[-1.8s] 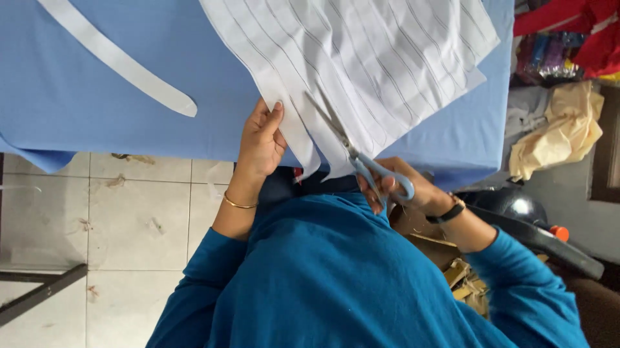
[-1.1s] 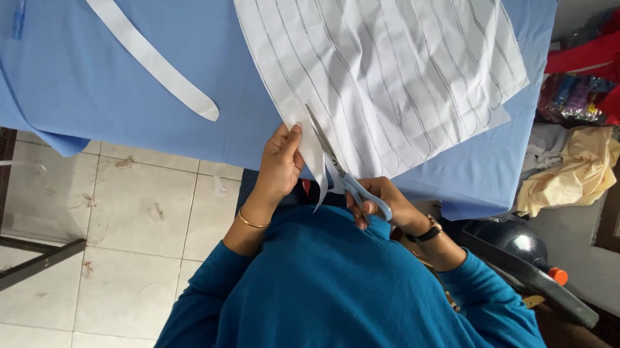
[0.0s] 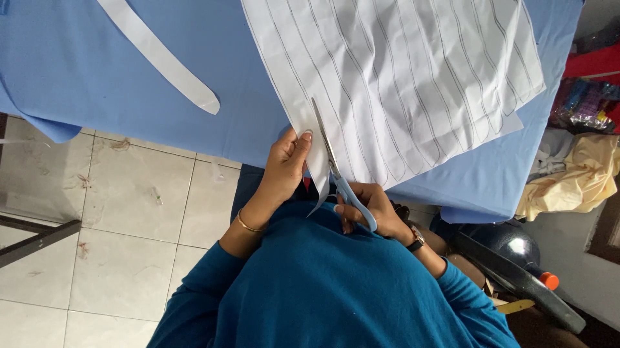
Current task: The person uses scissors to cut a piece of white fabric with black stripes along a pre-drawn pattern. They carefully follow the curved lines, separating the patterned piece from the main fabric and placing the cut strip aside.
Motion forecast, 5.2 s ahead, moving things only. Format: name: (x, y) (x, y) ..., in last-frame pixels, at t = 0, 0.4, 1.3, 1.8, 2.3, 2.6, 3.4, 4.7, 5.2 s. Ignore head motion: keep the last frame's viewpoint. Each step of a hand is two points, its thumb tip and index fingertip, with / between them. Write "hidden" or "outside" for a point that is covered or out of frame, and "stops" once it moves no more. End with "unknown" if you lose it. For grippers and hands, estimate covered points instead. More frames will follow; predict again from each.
blue-handled scissors: (336, 172) (333, 174) (331, 174) (329, 173) (329, 172) (330, 172) (328, 165) (324, 156) (323, 150)
left hand: (303, 141)/(311, 132) (302, 142)/(311, 137) (297, 124)/(302, 109) (286, 109)/(289, 94) (287, 100)/(284, 80) (285, 108)/(280, 89) (287, 100)/(283, 80) (274, 72)/(280, 56) (272, 89)/(277, 79)
right hand: (334, 210)/(337, 215) (332, 209)/(334, 214) (327, 206)/(334, 214) (324, 205)/(332, 213) (324, 205)/(330, 211) (323, 207)/(331, 212) (323, 198)/(332, 208) (318, 190)/(324, 197) (316, 186)/(324, 193)

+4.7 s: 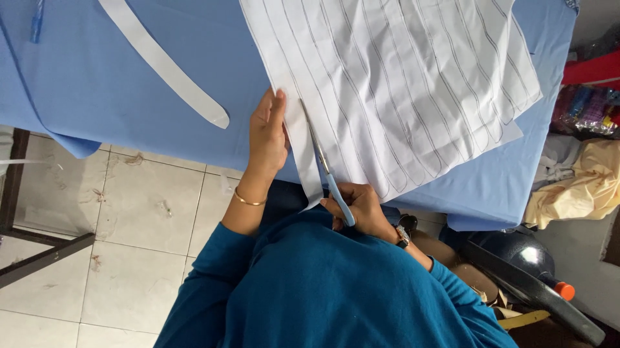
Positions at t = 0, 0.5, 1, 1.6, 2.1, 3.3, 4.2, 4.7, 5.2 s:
blue-handled scissors: (326, 169) (325, 163) (324, 162) (323, 158) (324, 153) (320, 146) (319, 144) (317, 145) (321, 148)
left hand: (278, 92)/(284, 77) (276, 105)/(282, 96) (273, 85)/(275, 71) (272, 78)/(274, 61) (273, 82)/(274, 64) (271, 67)/(271, 89) (268, 68)/(264, 65) (261, 58)/(258, 30) (262, 55)/(256, 22)
right hand: (321, 202)/(328, 208) (319, 198)/(327, 204) (319, 195)/(326, 203) (316, 192)/(324, 200) (318, 188)/(326, 195) (314, 181)/(323, 186) stops

